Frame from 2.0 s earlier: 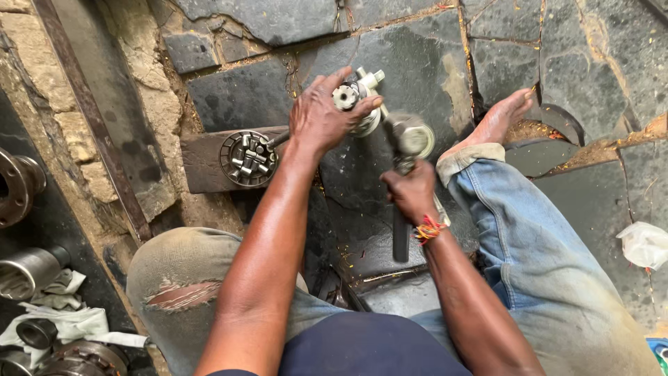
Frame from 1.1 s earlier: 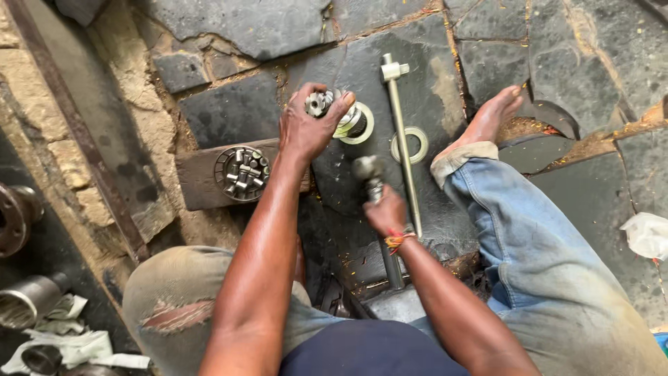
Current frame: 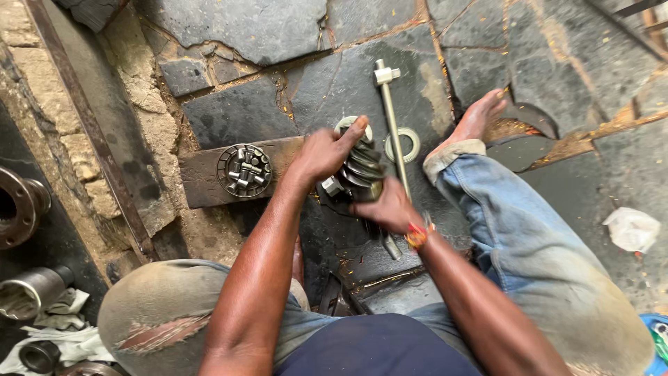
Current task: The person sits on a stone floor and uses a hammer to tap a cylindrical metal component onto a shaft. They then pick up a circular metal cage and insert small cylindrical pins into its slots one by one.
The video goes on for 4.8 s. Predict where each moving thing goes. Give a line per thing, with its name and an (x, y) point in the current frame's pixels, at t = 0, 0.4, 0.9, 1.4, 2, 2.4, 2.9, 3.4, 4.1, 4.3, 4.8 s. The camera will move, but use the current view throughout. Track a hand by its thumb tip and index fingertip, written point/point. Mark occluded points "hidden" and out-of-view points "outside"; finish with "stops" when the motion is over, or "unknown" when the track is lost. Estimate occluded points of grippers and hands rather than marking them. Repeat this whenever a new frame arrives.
pinion gear shaft: (362, 170) (374, 200) (358, 54) (328, 67) (312, 93) stops
circular bearing cage: (244, 170) (244, 170) (244, 170) (244, 170) (244, 170) (244, 170) (238, 150) (248, 154) stops
thin steel punch: hidden hidden hidden hidden hidden (219, 235) (300, 188) (319, 215) stops
left hand: (365, 123)/(346, 156) (317, 143)/(322, 151) (316, 245)/(310, 201) (297, 197)/(296, 172) (167, 194)/(186, 183) (124, 177)/(161, 173) (211, 153)/(200, 156) (223, 162)/(226, 161) (222, 159)/(225, 164) (222, 158)/(224, 164) (213, 157)/(225, 163)
right hand: (353, 205)/(359, 176) (364, 206)/(361, 207) (346, 72)/(357, 69) (356, 94)/(360, 63) (379, 144)/(383, 124) (311, 153)/(311, 153) (304, 196)/(308, 185) (269, 146)/(265, 134) stops

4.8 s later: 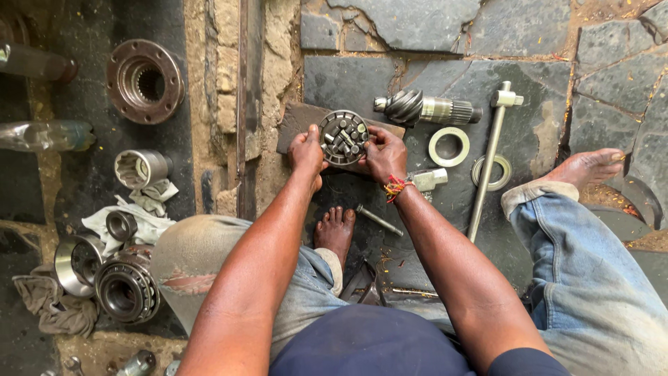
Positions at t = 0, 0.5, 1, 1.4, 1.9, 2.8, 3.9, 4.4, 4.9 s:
circular bearing cage: (343, 138) (349, 139) (356, 135) (372, 131) (414, 135) (355, 142) (334, 70) (260, 75) (263, 73)
left hand: (315, 127)/(320, 137) (319, 128)/(326, 140) (299, 135)/(318, 148) (346, 159)/(347, 172) (359, 161)/(342, 163) (340, 152)/(336, 141) (312, 98)/(308, 95) (249, 91)/(243, 65) (249, 84)/(249, 60)
right hand: (367, 143)/(366, 129) (372, 144)/(371, 130) (378, 142)/(378, 127) (395, 142)/(396, 127) (435, 147)/(439, 134) (388, 147)/(387, 134) (368, 164)/(377, 153) (409, 165)/(415, 150) (393, 176)/(386, 175)

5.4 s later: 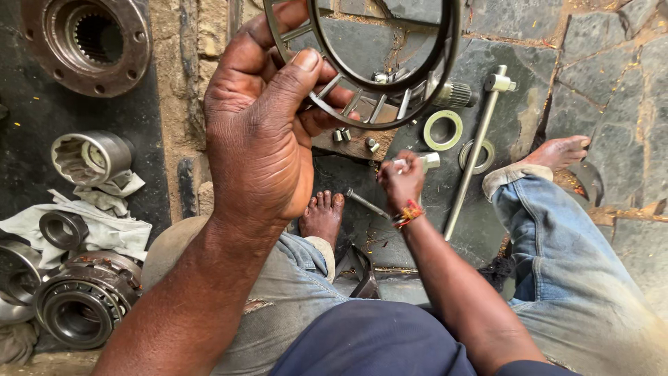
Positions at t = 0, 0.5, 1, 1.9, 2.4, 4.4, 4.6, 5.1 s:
circular bearing cage: (363, 52) (369, 42) (373, 51) (376, 54) (382, 41) (363, 36) (367, 44) (371, 44)
left hand: (305, 60)/(304, 19) (296, 56)/(294, 19) (297, 59)/(297, 17) (318, 56)/(317, 13) (314, 46)/(313, 7) (332, 53)/(333, 13) (336, 64)/(334, 25) (338, 61)/(335, 22)
right hand: (385, 163)/(395, 159) (365, 106)/(372, 106) (376, 114)/(387, 107) (418, 132)/(422, 113) (419, 125)/(425, 119) (399, 162)/(399, 153) stops

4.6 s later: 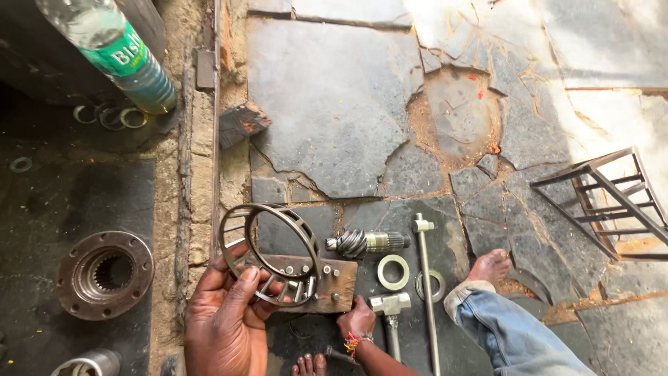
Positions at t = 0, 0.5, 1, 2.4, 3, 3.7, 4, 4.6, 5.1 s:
circular bearing cage: (269, 254) (273, 252) (279, 256) (267, 238) (316, 295) outside outside outside (351, 374)
small cylindrical roller pin: hidden hidden hidden (328, 344) (353, 310) (383, 347) (357, 360) (364, 371) (368, 367)
left hand: (250, 274)/(246, 249) (252, 271)/(246, 245) (257, 274)/(252, 247) (258, 268)/(245, 244) (307, 296)/(301, 270) outside outside/(346, 372) (329, 367)/(341, 347) (338, 362)/(347, 342)
right hand: (348, 311)/(350, 301) (347, 311)/(349, 302) (350, 314)/(348, 299) (331, 338)/(326, 330) (356, 307)/(352, 296) (397, 358)/(388, 341) (362, 372)/(367, 358) (392, 349)/(389, 335) (374, 355)/(373, 342)

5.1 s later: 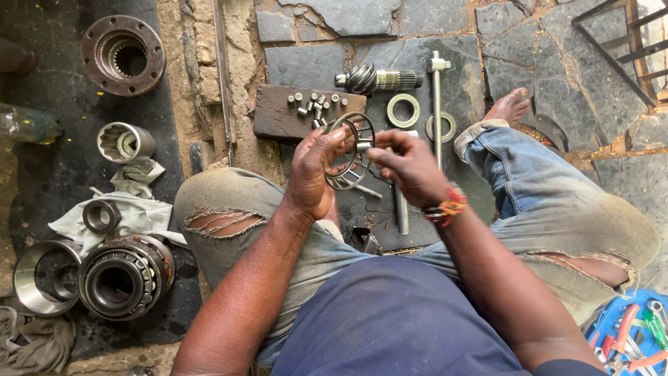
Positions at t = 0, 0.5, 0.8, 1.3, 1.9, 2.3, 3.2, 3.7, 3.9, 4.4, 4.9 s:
circular bearing cage: (348, 151) (346, 150) (342, 148) (339, 143) (340, 142) (338, 141) (304, 135) (318, 144) (321, 145) (321, 147) (280, 127)
small cylindrical roller pin: (363, 146) (361, 144) (359, 142) (356, 137) (361, 135) (361, 132) (321, 127) (333, 135) (335, 137) (334, 137) (295, 110)
small cylindrical roller pin: (389, 152) (387, 149) (390, 143) (413, 134) hidden hidden (394, 162) (382, 158) (362, 151) (337, 152) (300, 120)
left hand: (334, 134)/(346, 129) (332, 134)/(343, 130) (323, 132)/(337, 127) (321, 127)/(332, 123) (319, 126)/(337, 120) (318, 124)/(337, 117) (280, 126)/(293, 117) (301, 130)/(312, 124) (305, 133)/(315, 126) (303, 137)/(315, 128) (259, 128)/(266, 108)
right hand: (373, 152)/(373, 145) (377, 156)/(379, 141) (398, 150)/(389, 136) (423, 138)/(413, 124) (534, 187)/(537, 186) (503, 220)/(514, 217) (402, 160)/(395, 161) (381, 159)/(376, 151) (364, 155)/(360, 145) (339, 162)/(350, 151) (281, 256)/(273, 196)

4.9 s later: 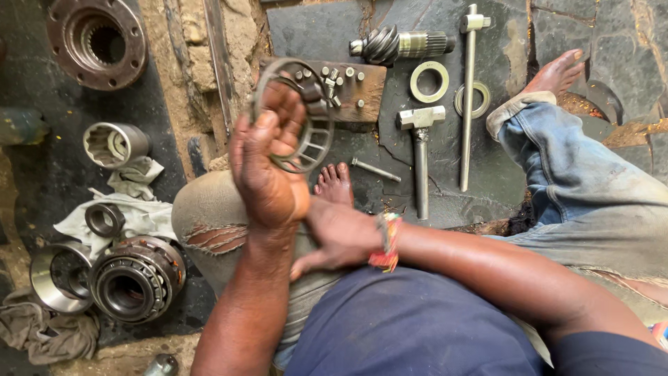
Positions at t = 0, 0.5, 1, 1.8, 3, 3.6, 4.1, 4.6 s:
circular bearing cage: (293, 116) (300, 112) (297, 99) (329, 129) (313, 102) (299, 95) (311, 119) (303, 114)
small cylindrical roller pin: (312, 94) (316, 80) (313, 65) hidden hidden hidden hidden hidden
small cylindrical roller pin: (317, 108) (320, 93) (317, 78) hidden hidden hidden hidden hidden
small cylindrical roller pin: hidden hidden (364, 85) (374, 177) (328, 99) hidden hidden hidden
small cylindrical roller pin: hidden hidden hidden hidden hidden (348, 46) (320, 96) hidden
left hand: (268, 121)/(275, 91) (267, 109)/(284, 87) (266, 97)/(281, 76) (300, 115)/(314, 101) (297, 94)/(305, 85) (281, 88)/(291, 79) (309, 107)/(314, 101) (314, 118)/(307, 99)
right hand: (297, 258)/(286, 190) (367, 88)/(366, 73) (369, 80)/(360, 80) (386, 182)/(370, 164) (350, 64)/(349, 52) (344, 52)/(342, 45) (316, 96)/(318, 72) (330, 69)/(321, 55)

